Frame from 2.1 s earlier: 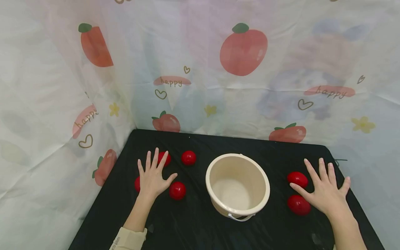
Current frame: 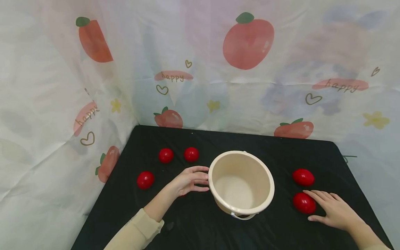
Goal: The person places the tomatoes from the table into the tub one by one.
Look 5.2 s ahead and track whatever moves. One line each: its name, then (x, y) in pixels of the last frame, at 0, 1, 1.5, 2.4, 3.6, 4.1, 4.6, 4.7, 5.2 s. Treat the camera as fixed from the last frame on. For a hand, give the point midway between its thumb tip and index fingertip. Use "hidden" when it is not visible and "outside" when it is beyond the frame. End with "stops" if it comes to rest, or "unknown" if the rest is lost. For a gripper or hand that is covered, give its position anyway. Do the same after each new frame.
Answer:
red tomato: (304, 203) (302, 200) (299, 185) (247, 174) (225, 191) (225, 194) stops
right hand: (311, 205) (307, 201) (305, 186) (254, 171) (232, 188) (231, 192) stops

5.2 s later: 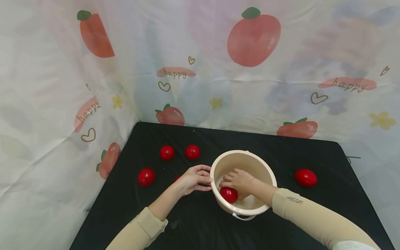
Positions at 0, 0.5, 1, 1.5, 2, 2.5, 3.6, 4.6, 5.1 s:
red tomato: (306, 178) (306, 178) (306, 178) (306, 178) (306, 178) (306, 178) (303, 175) (271, 148) (245, 164)
right hand: (235, 192) (240, 183) (268, 170) (304, 161) (313, 173) (313, 180) (311, 176) (281, 149) (256, 163)

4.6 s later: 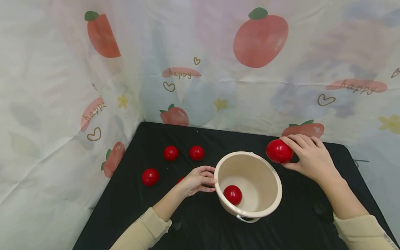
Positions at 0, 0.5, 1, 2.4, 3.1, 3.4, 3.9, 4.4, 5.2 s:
red tomato: (279, 151) (251, 166) (239, 177) (234, 179) (234, 181) (234, 182) (236, 182) stops
right hand: (287, 151) (261, 165) (248, 178) (243, 178) (242, 180) (242, 179) (246, 179) (246, 175) (292, 175)

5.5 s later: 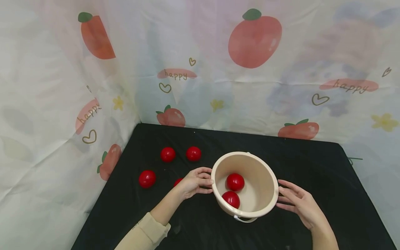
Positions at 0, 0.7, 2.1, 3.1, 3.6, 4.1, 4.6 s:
red tomato: (178, 183) (178, 183) (178, 183) (183, 187) (186, 183) (197, 163) (221, 164)
left hand: (220, 175) (220, 175) (187, 187) (190, 186) (192, 181) (202, 162) (225, 163)

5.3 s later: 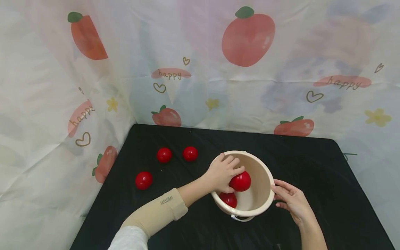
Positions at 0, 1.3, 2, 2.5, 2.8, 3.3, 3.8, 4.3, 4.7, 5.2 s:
red tomato: (240, 181) (248, 193) stops
left hand: (245, 178) (253, 191) (254, 191) (262, 186) (252, 182) (196, 165) (162, 168) (150, 175) (149, 180) (151, 180)

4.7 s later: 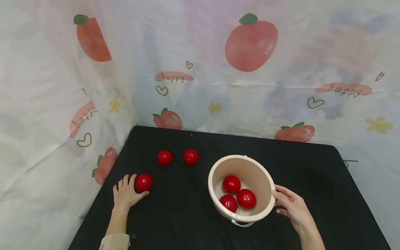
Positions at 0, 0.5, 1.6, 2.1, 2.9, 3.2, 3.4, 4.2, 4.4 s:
red tomato: (143, 183) (144, 182) (207, 163) (238, 179) (244, 205) stops
left hand: (149, 182) (151, 182) (211, 163) (242, 176) (248, 203) (247, 203) (247, 203) (220, 151) (197, 144)

